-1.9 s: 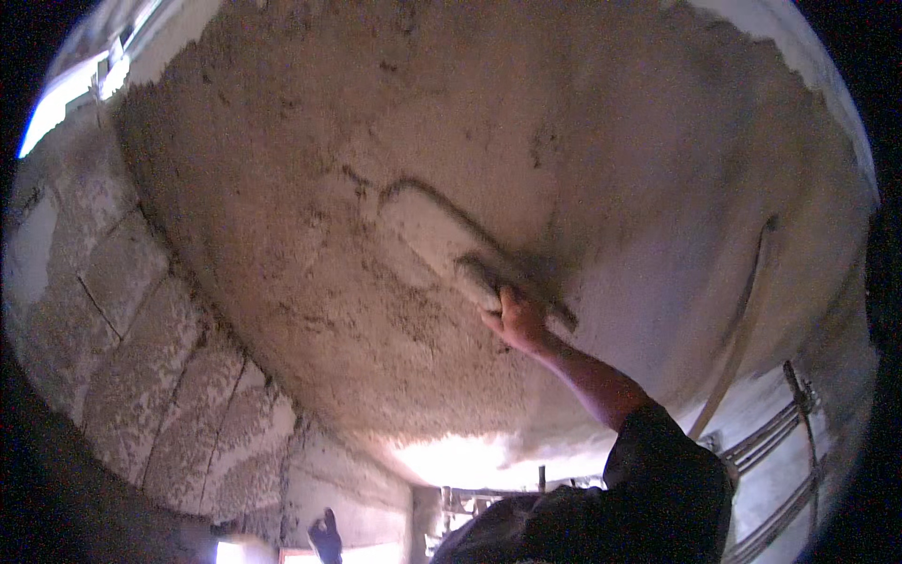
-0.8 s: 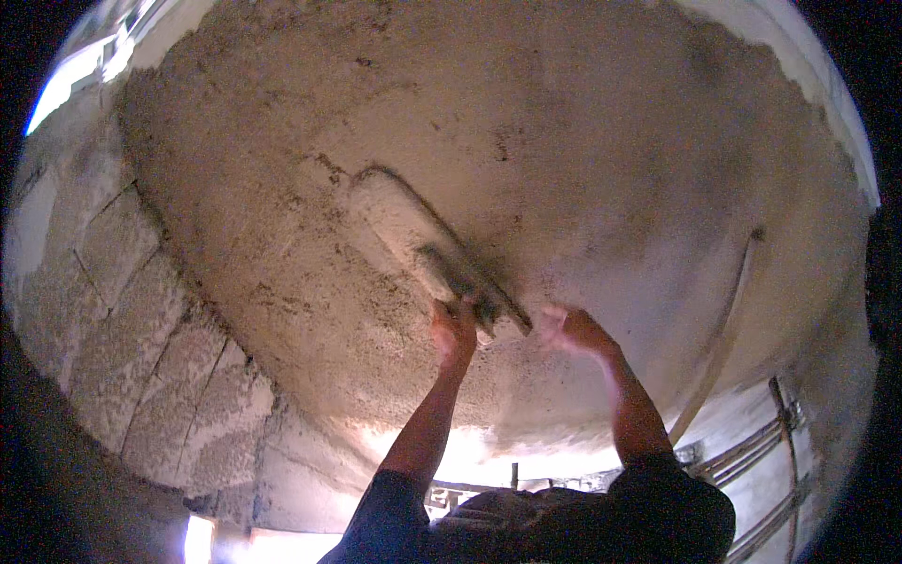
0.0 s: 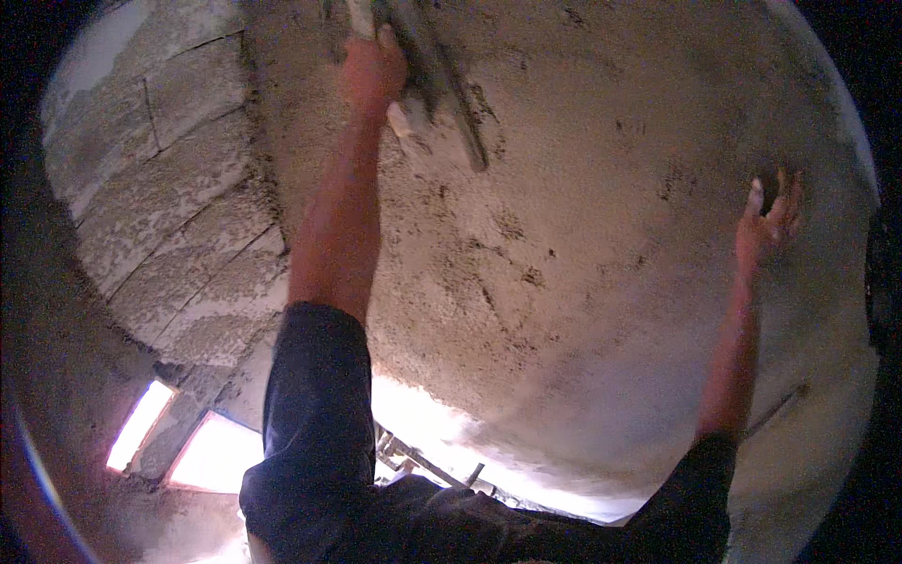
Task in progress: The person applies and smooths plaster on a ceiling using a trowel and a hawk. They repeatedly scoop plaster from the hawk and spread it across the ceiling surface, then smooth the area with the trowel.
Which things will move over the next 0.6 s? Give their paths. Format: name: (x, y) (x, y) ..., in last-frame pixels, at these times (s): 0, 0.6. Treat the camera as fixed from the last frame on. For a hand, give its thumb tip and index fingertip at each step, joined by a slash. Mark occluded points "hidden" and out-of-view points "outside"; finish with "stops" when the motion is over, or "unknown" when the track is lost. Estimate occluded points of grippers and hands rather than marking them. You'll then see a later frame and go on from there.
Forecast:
long plastering trowel (float): (414, 63) (349, 33)
left hand: (389, 33)/(363, 50) outside/(305, 16)

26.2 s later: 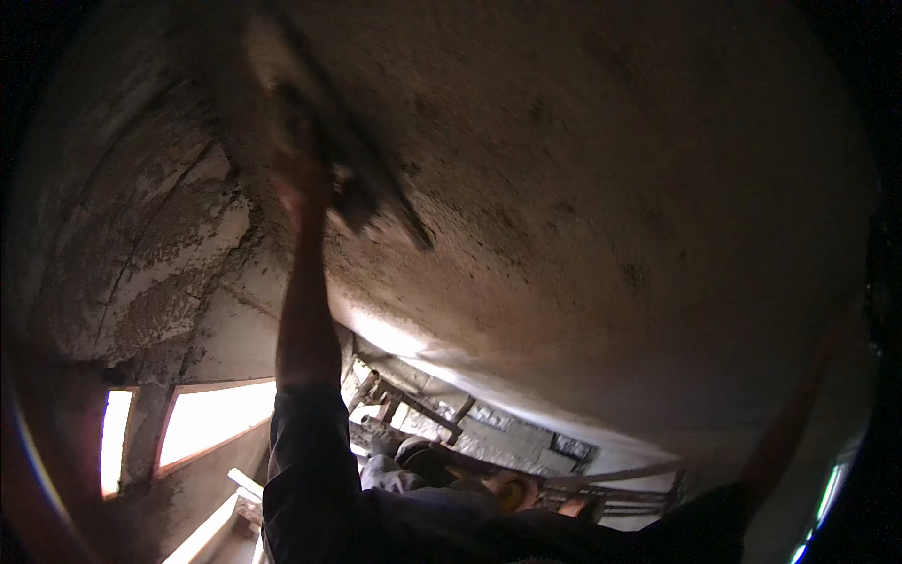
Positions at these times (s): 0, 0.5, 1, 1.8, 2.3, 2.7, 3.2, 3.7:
long plastering trowel (float): (335, 137) (468, 240) (456, 248) (541, 492) (549, 531) (559, 509) (535, 493) (538, 490)
left hand: (336, 151)/(297, 150) (461, 246)/(458, 245) (409, 260)/(429, 236) (512, 496)/(520, 485) (483, 473)/(484, 458) (401, 416)/(395, 404) (407, 421)/(401, 418) (419, 427)/(414, 424)

